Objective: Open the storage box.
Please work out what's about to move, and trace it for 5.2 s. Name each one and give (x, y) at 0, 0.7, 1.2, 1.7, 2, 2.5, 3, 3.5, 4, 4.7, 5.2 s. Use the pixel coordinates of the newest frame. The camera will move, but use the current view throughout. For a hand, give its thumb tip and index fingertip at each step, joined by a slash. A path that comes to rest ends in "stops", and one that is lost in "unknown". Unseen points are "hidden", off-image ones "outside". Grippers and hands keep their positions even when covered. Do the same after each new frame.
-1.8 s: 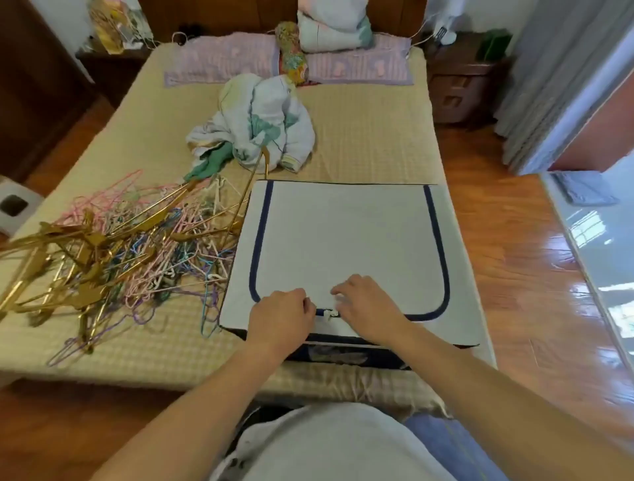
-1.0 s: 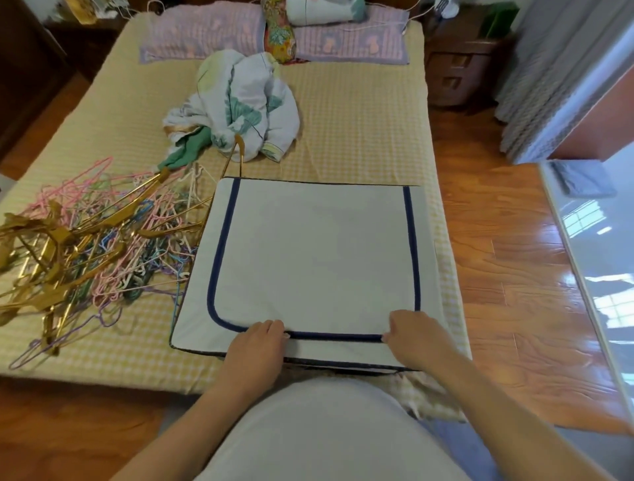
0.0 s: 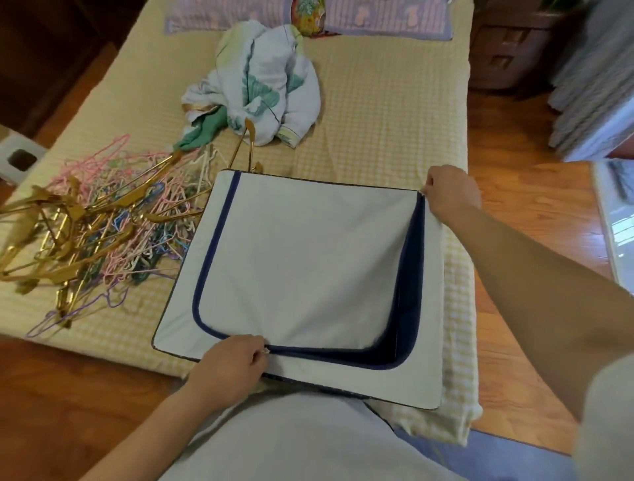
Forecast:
navy and white fabric storage box: (307, 283) (305, 282) (298, 281) (278, 274) (264, 261) (268, 267) (299, 272) (302, 268) (283, 257) (268, 242) (299, 256)
left hand: (262, 349)/(254, 367) (261, 338)/(256, 353) (194, 316)/(193, 325) (212, 194)/(214, 192) (219, 159)/(224, 161) (234, 228)/(236, 216) (223, 254)/(224, 254) (218, 251)/(217, 249) (194, 232)/(205, 234) (174, 186)/(183, 187) (262, 114)/(260, 104)
right hand: (432, 187)/(434, 192) (275, 335)/(272, 325) (283, 331)/(284, 344) (285, 342)/(284, 348) (293, 339)/(292, 346) (334, 289)/(347, 280) (416, 194)/(412, 188) (426, 179)/(425, 182) (381, 239)/(391, 245) (409, 254)/(416, 232) (425, 133)/(431, 123)

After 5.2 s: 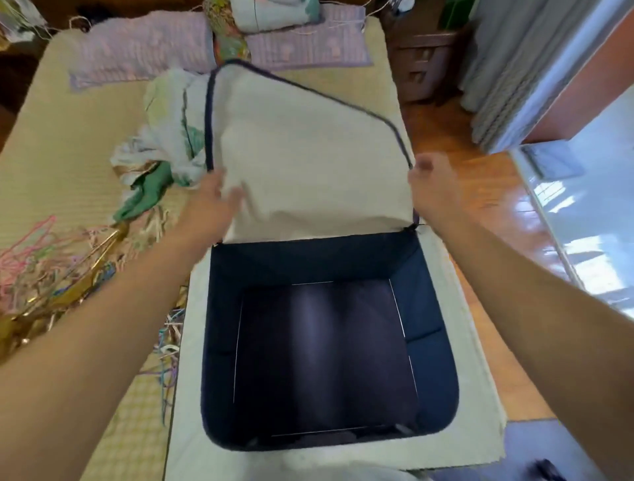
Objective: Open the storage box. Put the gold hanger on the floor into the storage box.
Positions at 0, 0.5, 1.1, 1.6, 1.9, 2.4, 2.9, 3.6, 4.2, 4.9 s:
navy and white fabric storage box: (327, 337) (322, 325) (326, 335) (352, 356) (347, 351) (318, 382) (293, 439) hidden hidden hidden
left hand: (242, 188)/(233, 174) (244, 257)/(236, 225) (243, 291)/(233, 249) (210, 413)/(181, 384) (198, 396)/(180, 368) (191, 455)/(167, 415) outside outside outside outside
right hand: (413, 177)/(414, 164) (404, 215)/(404, 227) (391, 248)/(385, 225) (447, 320)/(449, 272) (449, 318)/(448, 272) (433, 347)/(438, 307) outside/(147, 443) outside outside outside

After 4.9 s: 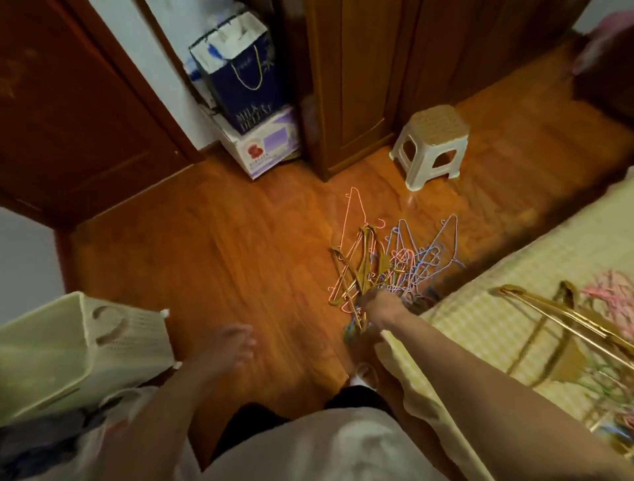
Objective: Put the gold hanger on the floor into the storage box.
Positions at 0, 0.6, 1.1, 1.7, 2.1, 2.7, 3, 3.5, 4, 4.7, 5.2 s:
gold hanger: (375, 258) (375, 258) (375, 261) (374, 227) (342, 229) (342, 230) (340, 231) (341, 234) (344, 238) (330, 234) (330, 235)
gold hanger: (350, 280) (350, 280) (350, 280) (350, 280) (350, 280) (354, 279) (355, 282) (380, 254) (349, 242) (335, 238) (334, 239)
left hand: (244, 337)/(253, 337) (304, 261)/(305, 265) (350, 248)/(354, 249) (362, 222)/(362, 228) (354, 212)/(352, 220) (353, 221)/(351, 227) (353, 220)/(350, 227) (355, 222)/(350, 230) (353, 223)/(355, 232) (344, 224)/(343, 225) (344, 224)/(343, 228)
right hand: (366, 308)/(362, 308) (344, 308)/(340, 309) (369, 286)/(372, 292) (357, 257)/(361, 257) (354, 268)/(358, 269) (359, 294)/(361, 292) (359, 295)/(360, 297) (371, 266)/(375, 263) (343, 247)/(351, 238) (340, 287)/(346, 291) (340, 279)/(341, 281)

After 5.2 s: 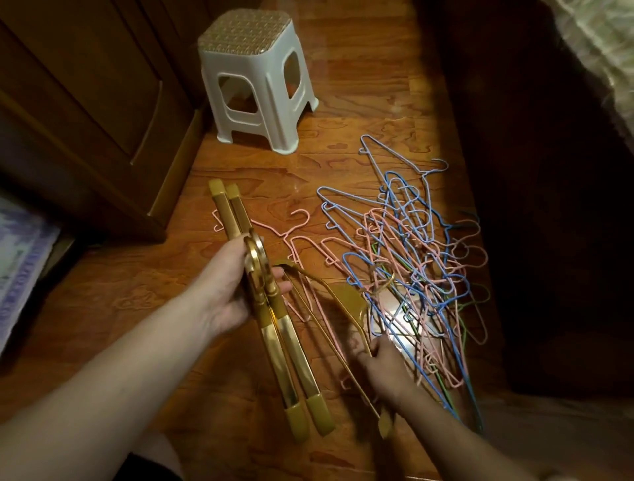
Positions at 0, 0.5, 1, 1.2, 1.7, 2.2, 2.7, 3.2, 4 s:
gold hanger: (258, 298) (290, 278) hidden hidden hidden hidden hidden hidden hidden
gold hanger: (276, 295) (308, 277) hidden hidden hidden hidden hidden hidden hidden
gold hanger: (342, 312) (356, 228) hidden hidden hidden hidden hidden hidden hidden
left hand: (269, 237)/(274, 249) (300, 215)/(308, 229) unknown
right hand: (356, 352)/(361, 352) (342, 275)/(353, 275) unknown

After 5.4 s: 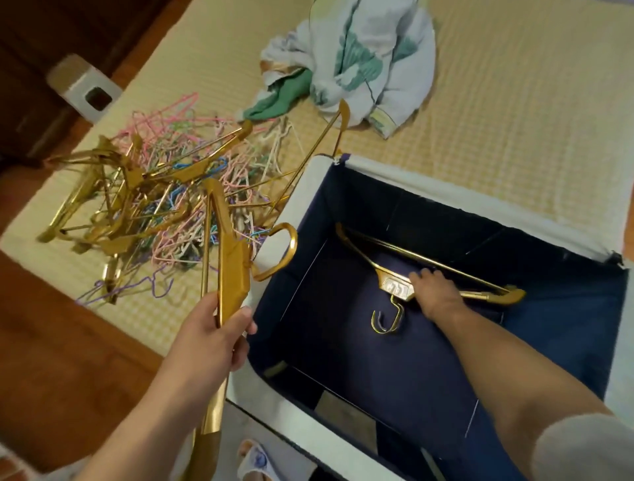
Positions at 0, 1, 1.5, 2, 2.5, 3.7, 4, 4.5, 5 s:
gold hanger: (228, 288) (200, 314) (200, 317) (199, 315) (211, 313) (66, 299) (73, 228) (109, 193) (105, 164)
gold hanger: (402, 278) (412, 309) (431, 313) (388, 305) (366, 364) stops
gold hanger: (319, 154) (319, 154) (319, 154) (319, 154) (319, 154) (319, 154) (319, 154) (330, 184) (275, 88)
left hand: (247, 303)/(250, 309) (220, 333)/(227, 335) (221, 328)/(230, 326) (220, 335)/(227, 335) (232, 337)/(237, 340) (92, 322)/(70, 336) (89, 249)/(69, 256) (119, 203)/(103, 211) (117, 179)/(103, 183)
right hand: (425, 292)/(416, 278) (407, 320)/(405, 288) (421, 309)/(411, 318) (417, 344)/(423, 321) (411, 386)/(405, 374) (257, 292)/(249, 292) (176, 231)/(167, 231) (317, 189)/(335, 189) (254, 62)/(272, 73)

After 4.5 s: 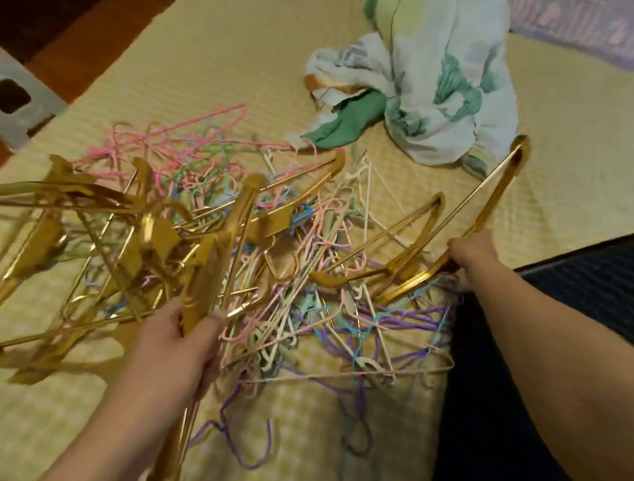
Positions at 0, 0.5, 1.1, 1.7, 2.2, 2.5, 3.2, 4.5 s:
gold hanger: (206, 293) (251, 244) hidden outside outside outside hidden outside
gold hanger: (461, 238) (512, 114) hidden outside (588, 363) (604, 370) hidden outside
left hand: (223, 310)/(207, 339) (273, 274)/(262, 292) unknown
right hand: (449, 245)/(463, 245) (537, 70)/(535, 90) unknown

